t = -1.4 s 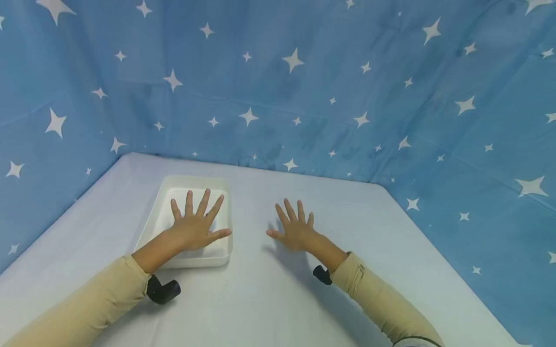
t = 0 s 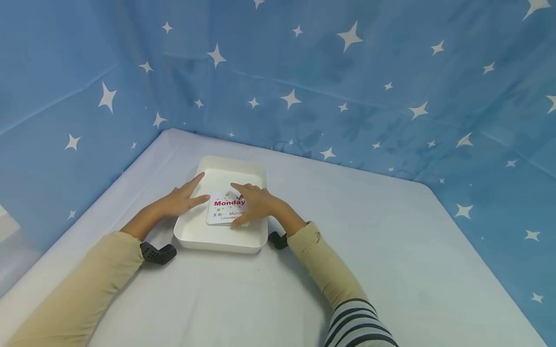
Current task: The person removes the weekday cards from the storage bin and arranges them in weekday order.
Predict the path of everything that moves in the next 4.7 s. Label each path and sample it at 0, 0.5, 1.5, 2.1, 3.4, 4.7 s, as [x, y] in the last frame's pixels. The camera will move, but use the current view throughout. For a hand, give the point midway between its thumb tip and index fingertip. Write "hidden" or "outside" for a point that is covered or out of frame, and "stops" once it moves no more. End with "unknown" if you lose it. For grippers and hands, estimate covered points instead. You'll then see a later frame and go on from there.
Monday flashcard: [228, 207] [227, 207] [227, 205] [228, 200] [286, 188] [285, 198]
right hand: [234, 204] [235, 204] [234, 203] [235, 197] [292, 190] [292, 202]

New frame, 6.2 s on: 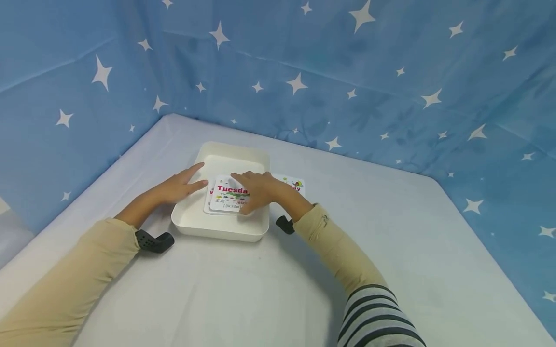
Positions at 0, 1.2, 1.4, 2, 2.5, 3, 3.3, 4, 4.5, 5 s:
Tuesday flashcard: [231, 195] [325, 185] [326, 191] [327, 194] stops
Wednesday flashcard: [209, 195] [209, 195] [209, 195] [209, 195] [209, 195] [209, 195] [209, 195] [221, 200] [218, 213] [218, 209]
right hand: [239, 193] [332, 195] [335, 201] [335, 203] unknown

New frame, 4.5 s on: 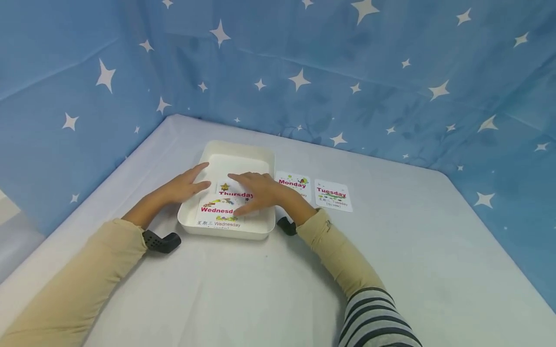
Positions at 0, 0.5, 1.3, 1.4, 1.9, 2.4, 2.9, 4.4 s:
Wednesday flashcard: [221, 213] [218, 209] [221, 203] [222, 202] [224, 201] [244, 178] [306, 183] hidden
right hand: [233, 196] [228, 207] [233, 209] [233, 207] [234, 201] [259, 183] [319, 191] unknown

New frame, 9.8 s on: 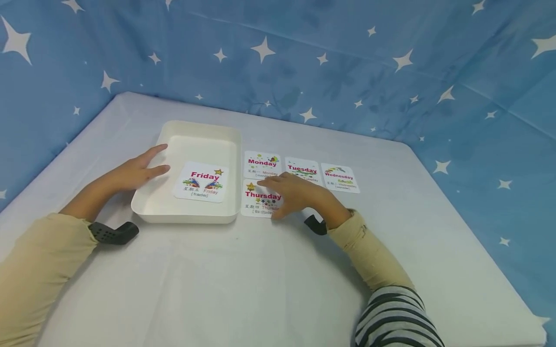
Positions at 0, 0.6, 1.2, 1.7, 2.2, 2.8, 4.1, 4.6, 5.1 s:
right hand: [268, 201] [270, 201] [271, 203] [271, 202] [269, 193] [246, 171] [213, 185] stops

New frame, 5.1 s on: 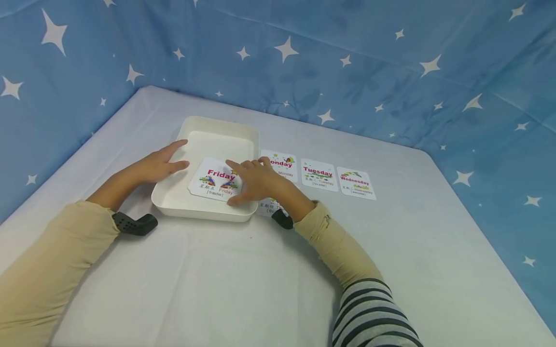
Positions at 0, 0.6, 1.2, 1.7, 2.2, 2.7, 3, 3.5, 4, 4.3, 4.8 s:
Friday flashcard: [216, 180] [215, 180] [214, 183] [215, 186] [215, 186] [218, 186] [217, 180] [225, 157] [239, 148] [251, 152] [270, 164]
right hand: [229, 182] [229, 182] [232, 185] [227, 186] [226, 189] [227, 191] [227, 184] [236, 165] [250, 159] [261, 162] [280, 174]

